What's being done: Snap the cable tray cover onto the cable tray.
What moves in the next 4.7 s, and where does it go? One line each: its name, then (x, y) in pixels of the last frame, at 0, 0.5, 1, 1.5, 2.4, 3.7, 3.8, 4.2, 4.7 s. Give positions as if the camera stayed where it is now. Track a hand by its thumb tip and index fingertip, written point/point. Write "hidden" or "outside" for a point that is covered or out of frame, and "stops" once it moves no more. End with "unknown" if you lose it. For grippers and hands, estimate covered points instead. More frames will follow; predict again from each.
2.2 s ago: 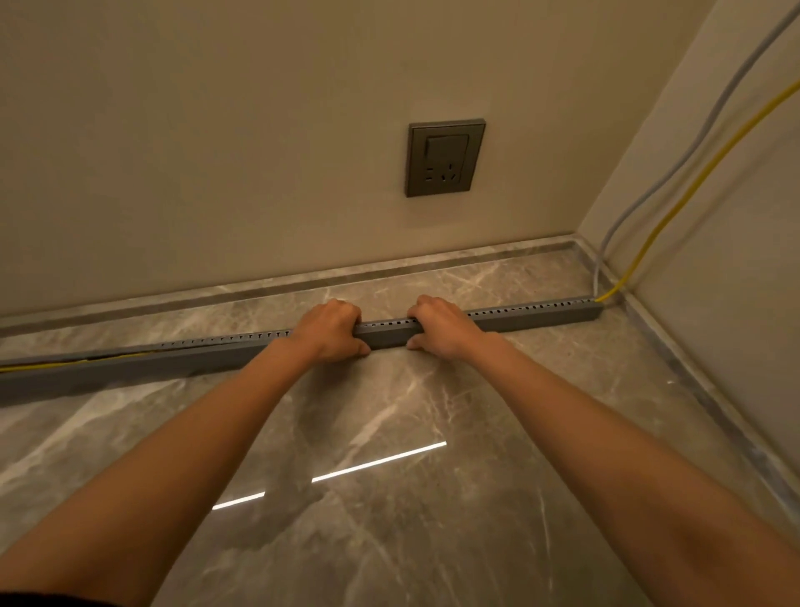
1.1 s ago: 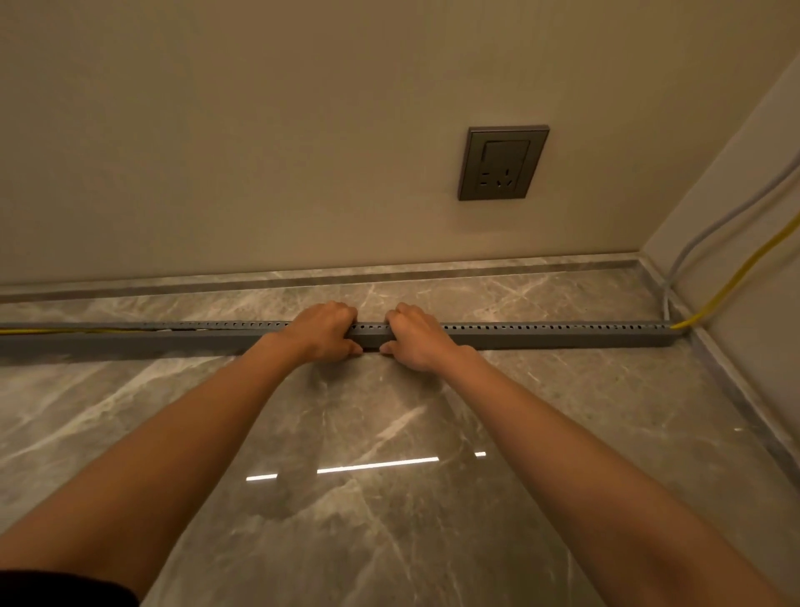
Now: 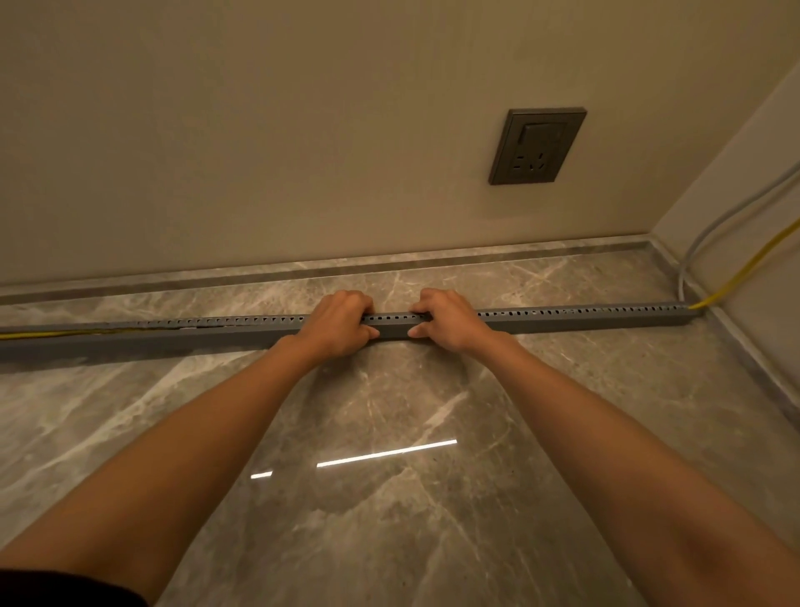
gray slotted cable tray: (294, 320) (294, 321) (295, 320) (299, 321) (301, 312) (344, 315) (340, 316) (306, 314) (289, 315)
gray cable tray cover: (290, 335) (294, 334) (295, 334) (299, 334) (301, 326) (345, 329) (341, 330) (305, 329) (289, 330)
left hand: (377, 327)/(370, 315) (328, 329)/(322, 315) (325, 331)/(315, 316) (302, 337)/(292, 320) (262, 320)/(254, 306) (216, 343)/(205, 323) (200, 341)/(192, 321) (174, 335)/(170, 319) (152, 342)/(151, 322)
right hand: (406, 329)/(408, 313) (357, 327)/(361, 317) (351, 330)/(360, 317) (324, 340)/(331, 320) (283, 326)/(292, 314) (244, 330)/(261, 318) (234, 329)/(252, 317) (195, 333)/(211, 322) (196, 337)/(209, 317)

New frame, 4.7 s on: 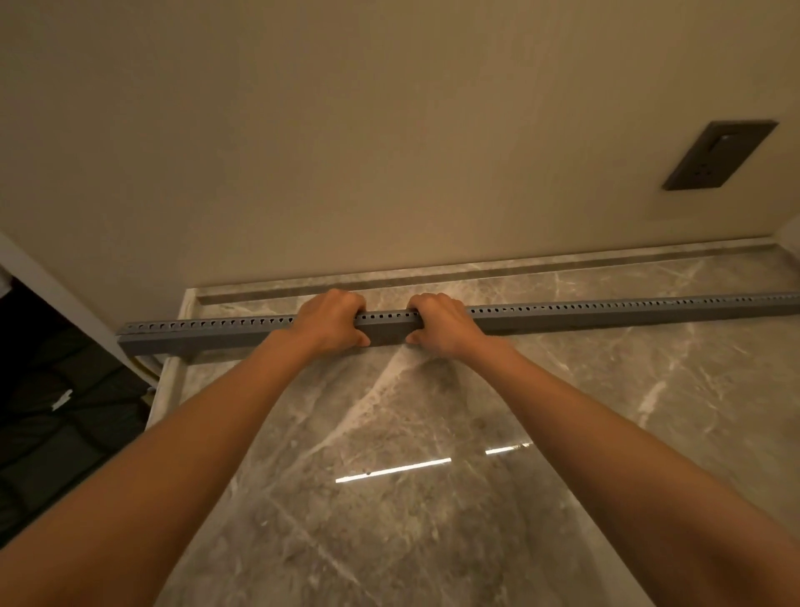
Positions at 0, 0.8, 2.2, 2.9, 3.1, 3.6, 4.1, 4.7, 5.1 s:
gray slotted cable tray: (500, 310) (498, 309) (498, 313) (459, 314) (457, 315) (458, 318) (445, 319) (459, 316) (477, 319)
gray cable tray cover: (500, 324) (498, 323) (501, 327) (460, 329) (459, 329) (459, 333) (446, 334) (459, 331) (476, 330)
left hand: (368, 336)/(359, 318) (333, 341)/(323, 324) (244, 342)/(241, 319) (192, 344)/(197, 318) (178, 337)/(192, 312) (175, 344)/(180, 322) (161, 345)/(156, 330) (237, 334)/(233, 316) (402, 321)/(410, 299)
right hand: (407, 332)/(409, 314) (361, 329)/(364, 316) (323, 330)/(328, 324) (228, 342)/(237, 325) (231, 341)/(239, 324) (231, 341)/(237, 330) (199, 339)/(214, 323) (309, 339)/(304, 314) (470, 328)/(464, 292)

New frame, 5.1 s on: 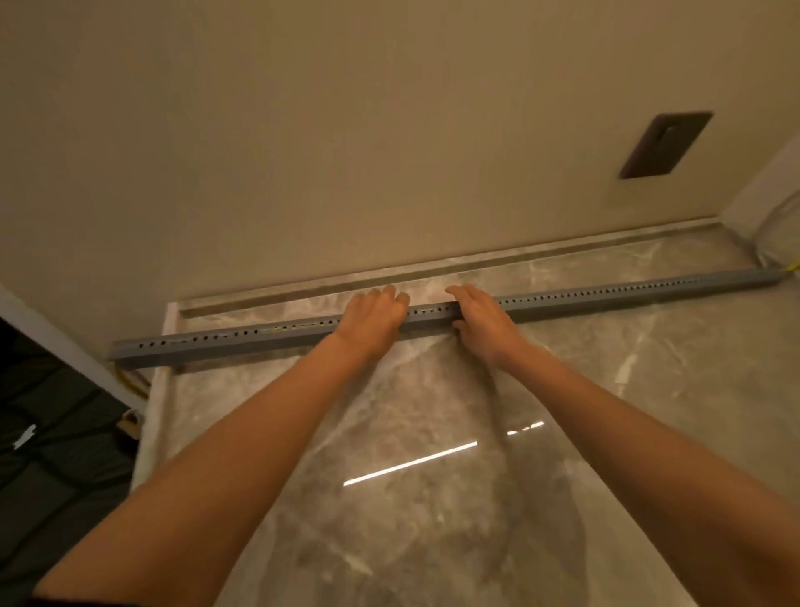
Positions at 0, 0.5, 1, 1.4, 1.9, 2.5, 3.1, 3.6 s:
gray slotted cable tray: (462, 310) (478, 306) (471, 299) (473, 287) (473, 280) (473, 284) (492, 272) (492, 270)
gray cable tray cover: (462, 320) (479, 313) (470, 289) (472, 277) (472, 272) (472, 275) (490, 263) (490, 260)
left hand: (391, 318)/(397, 296) (464, 303)/(462, 295) (442, 291)/(436, 283) (448, 275)/(445, 267) (444, 272)/(440, 264) (563, 259)/(560, 248) (583, 253)/(568, 245) (584, 246)/(577, 239)
right hand: (456, 319)/(447, 285) (547, 304)/(527, 288) (564, 283)/(553, 274) (566, 268)/(557, 264) (565, 261)/(551, 254) (658, 253)/(650, 240) (670, 240)/(663, 232) (671, 238)/(664, 235)

